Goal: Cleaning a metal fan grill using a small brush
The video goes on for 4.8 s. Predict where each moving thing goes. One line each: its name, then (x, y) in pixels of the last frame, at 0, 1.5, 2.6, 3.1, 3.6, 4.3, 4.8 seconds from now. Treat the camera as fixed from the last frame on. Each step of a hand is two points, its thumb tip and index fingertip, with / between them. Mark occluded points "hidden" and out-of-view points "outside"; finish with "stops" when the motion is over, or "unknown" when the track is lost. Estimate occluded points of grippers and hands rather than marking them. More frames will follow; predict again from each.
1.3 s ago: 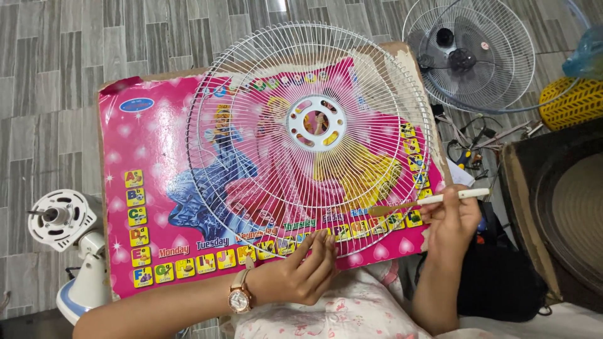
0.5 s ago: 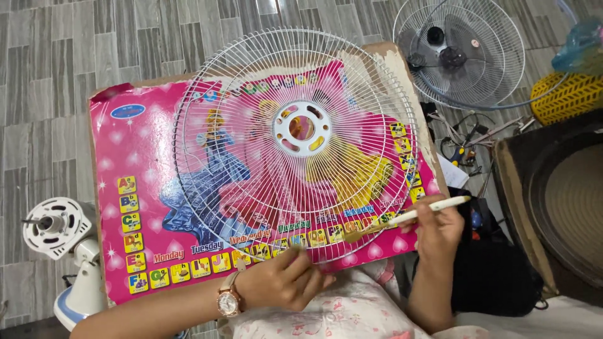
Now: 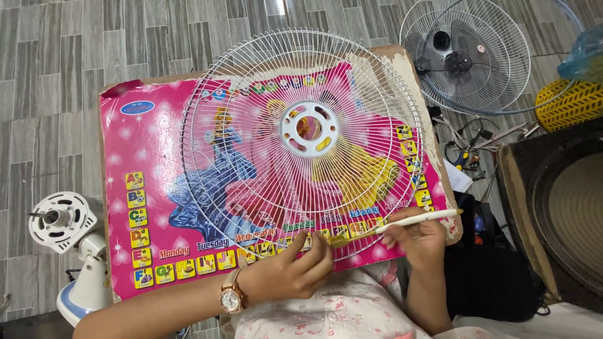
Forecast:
white wire fan grill: (309, 128) (295, 131) stops
small white-handled brush: (392, 225) (411, 198) (438, 198) (413, 199) (382, 206) (410, 195) (400, 203)
left hand: (317, 252)/(326, 245) (331, 245)/(318, 192) stops
right hand: (393, 227)/(395, 217) (401, 199)/(403, 198) (432, 197)/(434, 194) (418, 193)/(416, 191) (390, 198)/(392, 195) (408, 193)/(410, 191) (403, 197)/(404, 194)

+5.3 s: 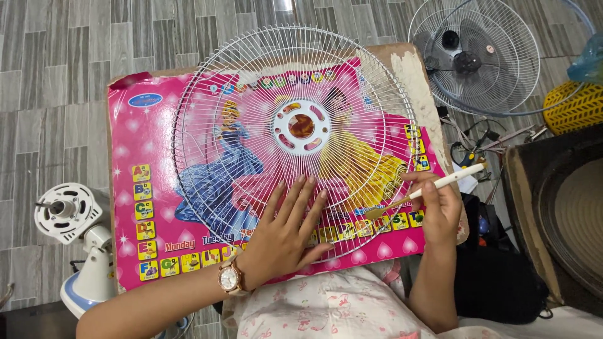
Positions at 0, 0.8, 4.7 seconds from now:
white wire fan grill: (301, 126) (299, 143) (290, 144)
small white-handled brush: (426, 190) (455, 203) (401, 220)
left hand: (334, 244)/(323, 190) (339, 264)/(334, 207) (329, 266)/(333, 214)
right hand: (427, 183)/(414, 187) (457, 199)/(454, 196) (405, 214)/(432, 194)

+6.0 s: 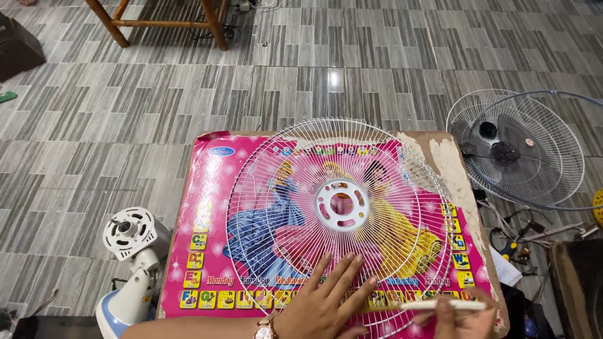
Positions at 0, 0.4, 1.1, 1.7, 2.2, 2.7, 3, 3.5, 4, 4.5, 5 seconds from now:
small white-handled brush: (426, 305) (455, 295) (411, 312) (416, 316) (428, 304) (471, 298) (484, 290) (423, 298) (404, 306) (402, 301) (484, 276)
left hand: (369, 330)/(375, 277) (373, 330)/(370, 272) (372, 329)/(371, 270) outside/(371, 271) (375, 336)/(371, 270) outside/(370, 272) (373, 338)/(369, 271) outside outside outside outside
right hand: (445, 301)/(470, 292) (482, 293)/(481, 292) (437, 304)/(436, 303) (440, 308)/(440, 304) (446, 299)/(449, 293) (482, 293)/(486, 292) (497, 290)/(501, 290) (450, 281)/(483, 268) (429, 294)/(457, 288) (423, 290)/(452, 281) (497, 274)/(543, 263)

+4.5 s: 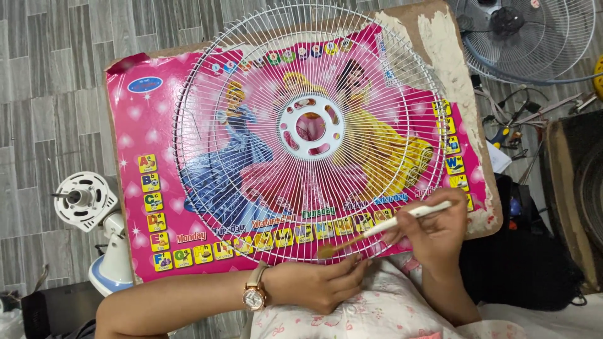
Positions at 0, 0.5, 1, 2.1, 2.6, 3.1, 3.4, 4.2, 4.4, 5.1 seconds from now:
white wire fan grill: (311, 126) (312, 126) (302, 123) (292, 131) stops
small white-handled brush: (386, 226) (475, 181) (427, 195) (405, 204) (405, 213) (380, 221) (381, 221) (378, 214) (389, 210) (426, 197)
left hand: (339, 279)/(359, 272) (337, 280)/(356, 272) (333, 280)/(345, 283) (332, 261)/(328, 177) (288, 273)/(314, 178) (312, 280)/(302, 222) (314, 251)/(283, 217) (317, 257)/(301, 235) stops
right hand: (409, 210)/(440, 197) (490, 177)/(543, 156) (462, 190)/(472, 175) (460, 201)/(450, 196) (456, 206)/(448, 202) (437, 219)/(428, 212) (436, 220)/(431, 214) (429, 205)/(416, 197) (428, 205)/(418, 202) (466, 194)/(457, 191)

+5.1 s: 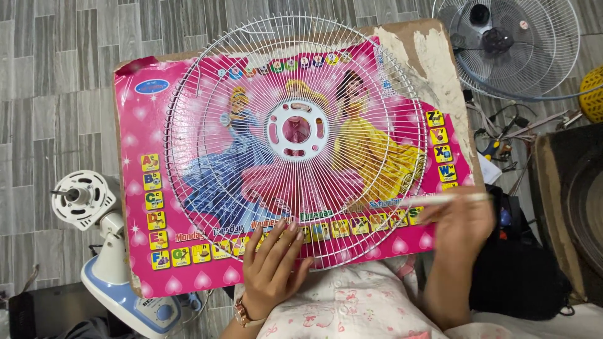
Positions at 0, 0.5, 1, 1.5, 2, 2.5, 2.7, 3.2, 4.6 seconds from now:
small white-handled brush: (420, 201) (373, 213) (373, 234) (426, 204) (402, 225) (406, 224) (447, 208) (454, 200) (361, 224)
left hand: (312, 254)/(302, 234) (311, 254)/(302, 235) (310, 254)/(302, 234) (304, 252)/(303, 235) (304, 252)/(303, 235) (305, 252)/(304, 235) (304, 253)/(303, 236) (304, 253)/(303, 237) (297, 277)/(298, 269)
right hand: (458, 198)/(450, 195) (414, 214)/(417, 206) (411, 221)/(407, 213) (456, 205)/(452, 201) (443, 211)/(439, 208) (450, 211)/(448, 209) (475, 203)/(473, 202) (491, 193)/(487, 192) (392, 218)/(389, 209)

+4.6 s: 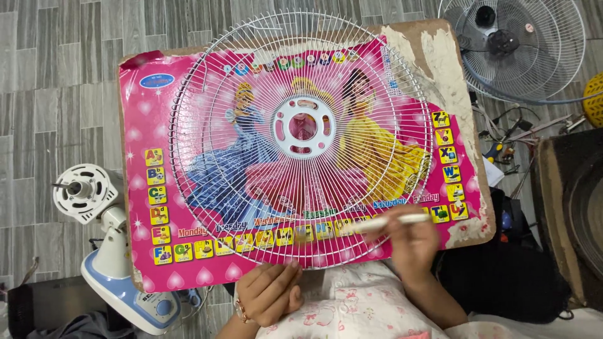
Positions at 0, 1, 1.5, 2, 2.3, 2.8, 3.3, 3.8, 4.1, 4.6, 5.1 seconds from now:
small white-handled brush: (363, 226) (345, 245) (355, 225) (436, 224) (384, 216) (390, 222) (383, 233) (422, 206) (455, 195) (418, 171) (427, 178)
left hand: (297, 279)/(299, 271) (302, 276)/(299, 276) (305, 274)/(299, 277) (306, 274)/(300, 275) (307, 274)/(301, 275) (306, 273)/(299, 276) (304, 274)/(298, 276) (304, 275)/(298, 276) (303, 277)/(297, 278) (302, 275)/(296, 278) (303, 267)/(293, 276)
right hand: (394, 221)/(392, 212) (374, 241)/(372, 234) (387, 228)/(383, 219) (470, 216)/(467, 212) (405, 223)/(407, 214) (388, 235)/(393, 228) (417, 235)/(410, 231) (438, 216)/(435, 219) (479, 207)/(473, 206) (398, 199)/(403, 186) (402, 203)/(413, 194)

